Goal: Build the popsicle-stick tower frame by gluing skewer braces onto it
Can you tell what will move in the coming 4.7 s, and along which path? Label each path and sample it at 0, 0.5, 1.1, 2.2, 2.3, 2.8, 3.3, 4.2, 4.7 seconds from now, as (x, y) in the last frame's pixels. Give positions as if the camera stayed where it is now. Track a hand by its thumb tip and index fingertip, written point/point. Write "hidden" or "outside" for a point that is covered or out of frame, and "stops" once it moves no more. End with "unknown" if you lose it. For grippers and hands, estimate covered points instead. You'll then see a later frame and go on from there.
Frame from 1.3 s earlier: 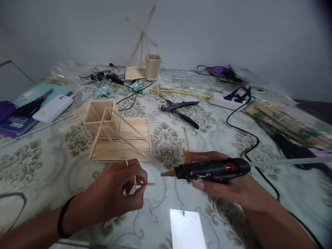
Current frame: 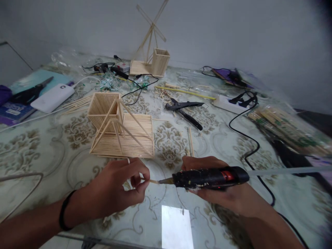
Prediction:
black hot glue gun: (210, 178) (208, 178) (201, 142) stops
short wooden skewer piece: (148, 181) (148, 180) (145, 186) (73, 103) (64, 94) (106, 116) (111, 114) (112, 105) (113, 106)
short wooden skewer piece: (188, 168) (188, 168) (188, 168) (155, 137) (157, 131) (144, 132) (139, 136) (134, 131) (132, 132)
left hand: (138, 178)/(144, 185) (140, 178)/(146, 183) (139, 185)/(143, 191) unknown
right hand: (181, 195)/(193, 189) (179, 193)/(193, 191) (208, 148)/(205, 140) (150, 141)/(157, 143) (149, 135)/(156, 137) (135, 135)/(136, 137) (134, 136)/(133, 139) (128, 136)/(128, 137) (127, 136)/(127, 136)

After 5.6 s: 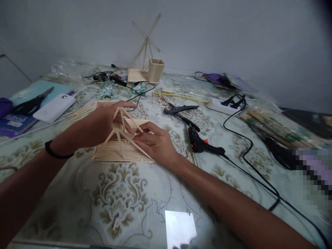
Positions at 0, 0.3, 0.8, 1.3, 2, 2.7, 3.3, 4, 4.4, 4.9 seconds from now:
right hand: (132, 140)/(132, 142) (130, 139)/(143, 143) (127, 137)/(134, 140) stops

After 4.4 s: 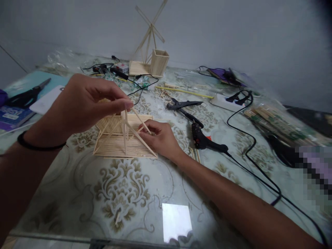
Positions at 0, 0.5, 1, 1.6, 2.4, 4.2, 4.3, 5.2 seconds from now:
black hot glue gun: (202, 140) (202, 140) (202, 140) (202, 140) (202, 140) (207, 138) (216, 134) (284, 135)
wooden stick model with box and unfinished tower frame: (124, 131) (124, 131) (124, 131) (124, 131) (124, 131) (138, 131) stops
long wooden skewer: (198, 152) (198, 152) (198, 152) (198, 152) (198, 152) (211, 162) (219, 148) (222, 144)
left hand: (134, 102)/(123, 105) (135, 103)/(124, 105) (134, 104)/(125, 106) (134, 103)/(124, 106) (95, 88)/(100, 91) (110, 158)/(111, 161) (106, 157)/(106, 163) (139, 199)/(157, 210)
right hand: (131, 132)/(138, 136) (130, 133)/(138, 136) (131, 134)/(138, 136) (132, 134)/(136, 132) (159, 138)/(156, 136) (207, 146)/(204, 137) (213, 142)/(213, 137) (248, 130)/(238, 137)

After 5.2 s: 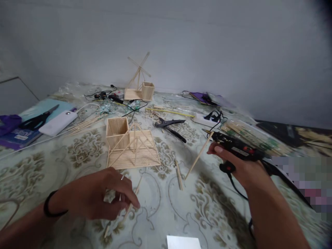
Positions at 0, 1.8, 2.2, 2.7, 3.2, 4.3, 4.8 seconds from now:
black hot glue gun: (237, 148) (237, 168) (186, 186) (185, 187) hidden (176, 186) (142, 188)
short wooden skewer piece: (133, 198) (133, 185) (136, 183) (136, 184) (136, 185) (134, 184) (107, 148)
long wooden skewer: (198, 157) (178, 161) stops
left hand: (126, 204)/(140, 213) (137, 180)/(136, 193) (142, 188)/(143, 191) (142, 189)/(143, 191) (142, 190)/(142, 191) (139, 189)/(136, 192) (112, 152)/(106, 159)
right hand: (214, 145)/(211, 151) (200, 166)/(206, 171) (167, 191)/(168, 182) (167, 194)/(166, 181) unknown

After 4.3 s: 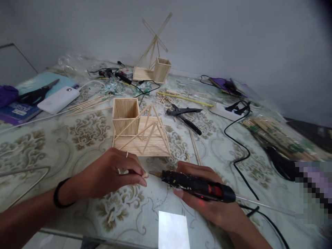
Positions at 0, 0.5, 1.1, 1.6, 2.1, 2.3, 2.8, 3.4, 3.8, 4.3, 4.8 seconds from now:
black hot glue gun: (198, 186) (151, 181) (136, 160) (135, 160) (135, 160) (135, 159) (138, 159) (231, 173) (217, 147) (202, 137) (202, 137)
short wooden skewer piece: (142, 175) (111, 133) (110, 125) (112, 126) (112, 126) (112, 125) (112, 125) (117, 129) (124, 133) (131, 135) (133, 136)
left hand: (147, 182)/(144, 184) (118, 137)/(111, 145) (116, 127)/(113, 136) (115, 128)/(115, 137) (115, 128)/(115, 137) (116, 129)/(115, 137) (115, 129)/(114, 138) (120, 131)/(121, 135) (127, 137)/(126, 143) (131, 137)/(134, 140) (135, 138)/(138, 138)
right hand: (171, 184)/(183, 193) (156, 182)/(151, 183) (143, 167)/(144, 161) (144, 166)/(145, 160) (146, 166)/(145, 162) (146, 168)/(145, 162) (141, 168)/(144, 161) (212, 174)/(225, 178) (228, 149)/(222, 145) (162, 133)/(153, 136) (166, 137)/(152, 144)

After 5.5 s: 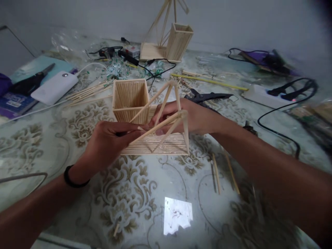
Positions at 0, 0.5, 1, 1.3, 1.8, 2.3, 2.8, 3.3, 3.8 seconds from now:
left hand: (143, 132)/(148, 130) (144, 131)/(148, 128) (145, 131)/(149, 129) (145, 130)/(149, 129) (144, 130)/(147, 131) (144, 130)/(145, 135) (138, 132)/(142, 133) (128, 124)/(131, 120) (129, 125)/(132, 126)
right hand: (156, 137)/(155, 130) (160, 141)/(152, 137) (161, 136)/(151, 137) (160, 136)/(151, 137) (163, 136)/(155, 140) (161, 136)/(150, 137) (159, 137)/(146, 135) (160, 138)/(146, 135) (161, 140)/(146, 134)

